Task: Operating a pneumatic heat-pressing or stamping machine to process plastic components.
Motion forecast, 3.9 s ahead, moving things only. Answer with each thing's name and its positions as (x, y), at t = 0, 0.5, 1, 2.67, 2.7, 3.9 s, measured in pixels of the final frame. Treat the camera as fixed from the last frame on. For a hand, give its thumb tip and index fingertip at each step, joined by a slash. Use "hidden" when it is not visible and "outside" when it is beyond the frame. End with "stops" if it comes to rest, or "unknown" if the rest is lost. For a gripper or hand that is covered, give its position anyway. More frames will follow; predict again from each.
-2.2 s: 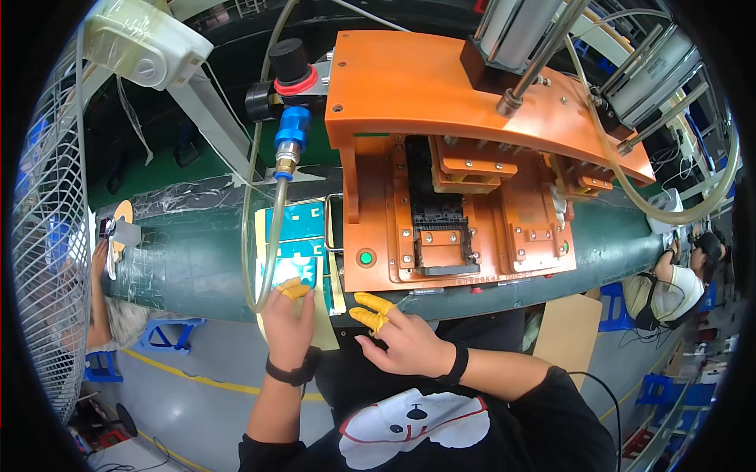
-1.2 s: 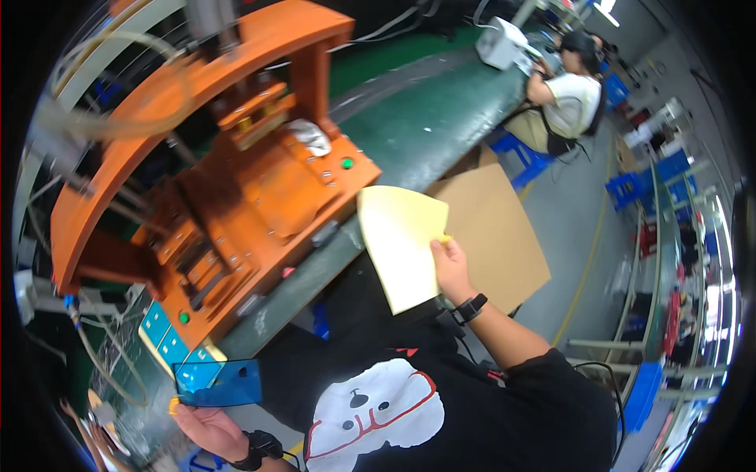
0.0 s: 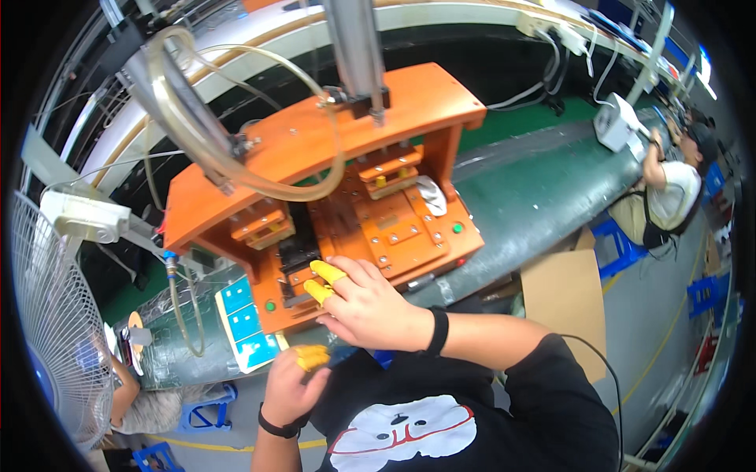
blue adhesive film: (323, 328) (300, 298) (300, 254) stops
black plastic frame: (300, 254) (423, 271) (509, 164) hidden hidden hidden
left hand: (327, 374)/(324, 360) (272, 279)/(278, 264) (279, 230)/(280, 223) (323, 313)/(284, 277) (323, 314)/(283, 278) (319, 312)/(275, 271)
right hand: (328, 316)/(320, 295) (498, 255)/(491, 244) (535, 180)/(526, 179) (490, 235)/(501, 222) stops

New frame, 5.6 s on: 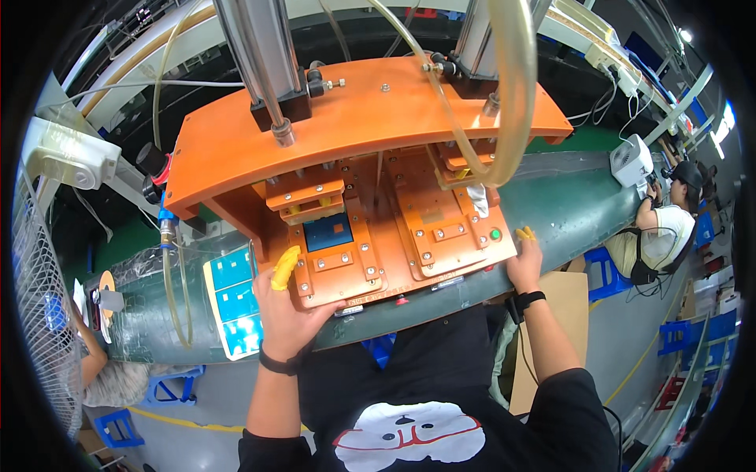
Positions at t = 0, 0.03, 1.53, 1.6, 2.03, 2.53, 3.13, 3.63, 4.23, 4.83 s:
left hand: (338, 304)/(296, 256) (338, 304)/(296, 256) (335, 306)/(294, 251) (334, 306)/(294, 250) (354, 298)/(324, 241) (395, 286)/(394, 234) (422, 282)/(430, 229) (445, 274)/(452, 227) (391, 287)/(389, 240) (326, 307)/(306, 263)

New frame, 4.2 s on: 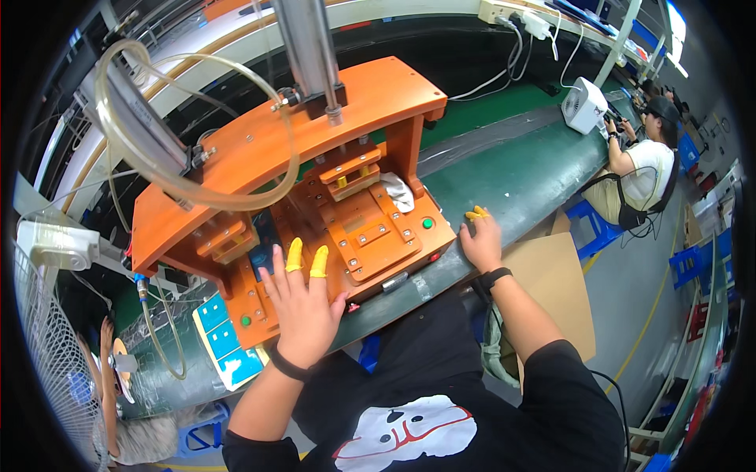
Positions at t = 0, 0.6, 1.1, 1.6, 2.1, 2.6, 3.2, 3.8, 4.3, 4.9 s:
black plastic frame: hidden hidden hidden hidden (476, 284) (245, 273) (244, 286) (244, 286) (244, 286) (257, 274)
blue adhesive film: (241, 366) (241, 366) (241, 366) (241, 366) (241, 366) (241, 366) (241, 366) (198, 370) (246, 404) (282, 337)
left hand: (339, 298)/(320, 256) (290, 327)/(259, 293) (273, 342)/(241, 308) (274, 334)/(242, 302) (273, 366)/(248, 354) (276, 366)/(251, 352) (274, 366)/(251, 352) (184, 372)/(169, 372) (241, 414)/(232, 396) (258, 332)/(252, 304)
right hand: (465, 227)/(470, 217) (468, 226)/(474, 217) (430, 157)/(426, 139) (434, 134)/(430, 122) (553, 278)/(519, 270) (285, 314)/(269, 295) (273, 387)/(247, 360) (289, 382)/(275, 359) (309, 343)/(289, 329) (325, 292)/(312, 277)

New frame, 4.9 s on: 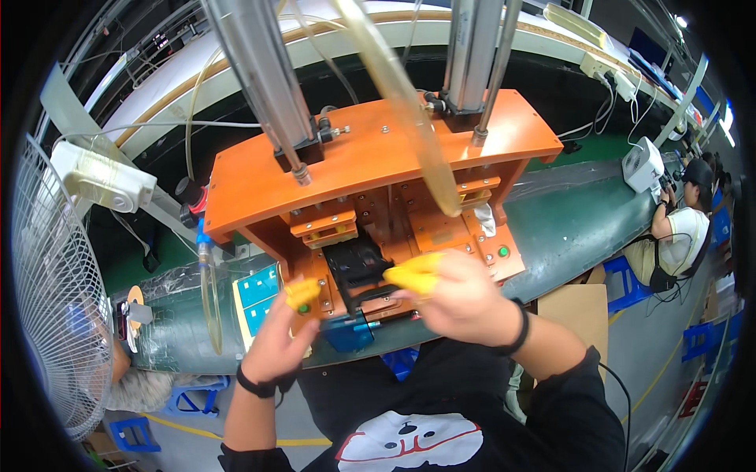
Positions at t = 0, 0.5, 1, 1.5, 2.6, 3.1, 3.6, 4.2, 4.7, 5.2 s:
black plastic frame: (358, 269) (565, 225) hidden hidden hidden hidden hidden hidden hidden hidden
black plastic frame: hidden hidden hidden (539, 145) (346, 283) (332, 258) (334, 271) (334, 271) (334, 271) (360, 267)
blue adhesive film: (347, 334) (341, 234) (289, 276) (319, 283) hidden hidden hidden hidden hidden hidden
blue adhesive film: (260, 315) (260, 315) (260, 315) (260, 315) (260, 315) (259, 318) (259, 314) (181, 321) (295, 381) (362, 351)
left hand: (316, 322)/(317, 293) (305, 241)/(309, 226) (221, 415)/(217, 401) (298, 300)/(286, 283) (299, 323)/(279, 306) (287, 316)/(278, 313) (266, 310)/(264, 312) (172, 325)/(172, 323) (297, 392)/(298, 374) (333, 344)/(334, 323)
right hand: (412, 298)/(405, 283) (589, 263)/(582, 259) (502, 162)/(497, 169) (547, 161)/(544, 155) (379, 340)/(370, 335) (345, 316)/(347, 283) (304, 375)/(299, 337) (301, 390)/(294, 369) (371, 331)/(360, 307) (403, 306)/(395, 287)

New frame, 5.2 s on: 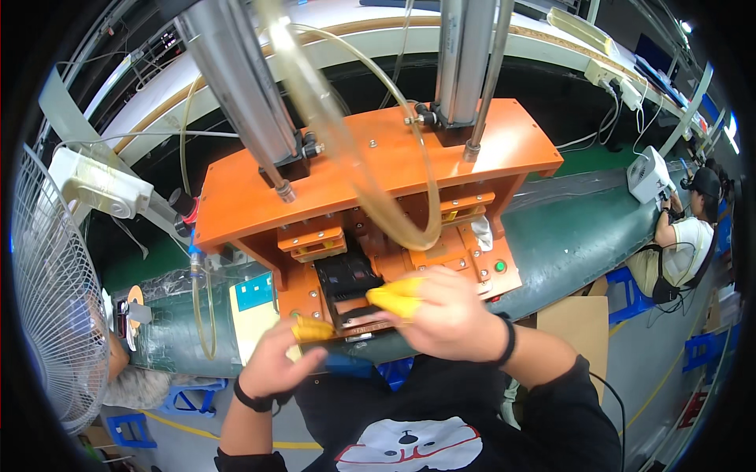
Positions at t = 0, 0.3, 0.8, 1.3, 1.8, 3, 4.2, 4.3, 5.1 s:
black plastic frame: (350, 281) (524, 295) (547, 198) hidden hidden hidden hidden hidden hidden
blue adhesive film: (347, 365) (337, 295) (327, 260) (332, 256) (343, 261) stops
left hand: (324, 354)/(325, 334) (304, 269)/(302, 256) (306, 252)/(306, 236) (319, 251)/(318, 232) (327, 318)/(312, 276) (337, 332)/(307, 285) stops
right hand: (392, 321)/(384, 303) (596, 282)/(585, 280) (557, 211)/(549, 211) (510, 212)/(511, 217) (525, 276)/(532, 266) (518, 275)/(535, 263) stops

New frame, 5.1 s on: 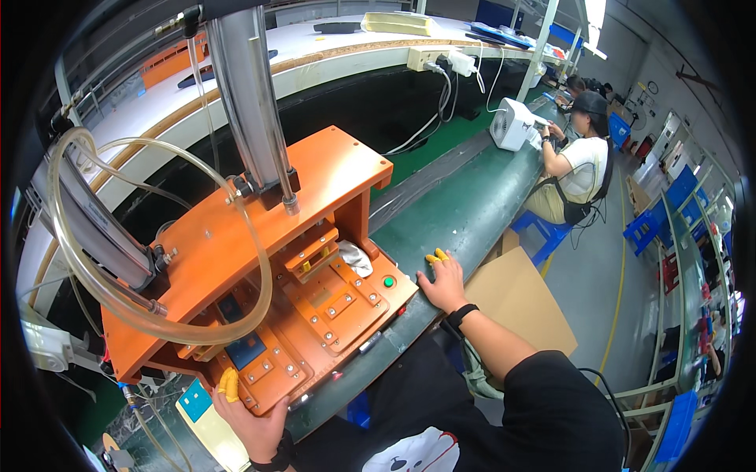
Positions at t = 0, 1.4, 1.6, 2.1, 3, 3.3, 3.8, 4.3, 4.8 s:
black plastic frame: hidden (398, 155) (384, 159) (403, 179) (235, 378) (231, 363) (227, 366) (225, 382) (225, 382)
blue adhesive film: (195, 401) (195, 401) (195, 401) (195, 401) (198, 395) (222, 429) (232, 427) (238, 434) (234, 450)
yellow backing sheet: (215, 432) (215, 432) (215, 432) (215, 432) (219, 426) (248, 456) (258, 451) (260, 459) (258, 459)
left hand: (280, 405)/(232, 379) (284, 406)/(229, 380) (289, 408)/(233, 382) (286, 395)/(241, 370) (243, 441)/(239, 439) outside/(280, 471) (264, 432)/(239, 422) (260, 437)/(249, 434) (256, 461)/(250, 459)
right hand: (421, 275)/(431, 259) (403, 161)/(404, 155) (394, 161)/(393, 159) (418, 178)/(416, 169) (306, 397)/(278, 403) (284, 387)/(258, 378) (279, 401)/(258, 369) (276, 457)/(245, 435) (285, 456)/(282, 446)

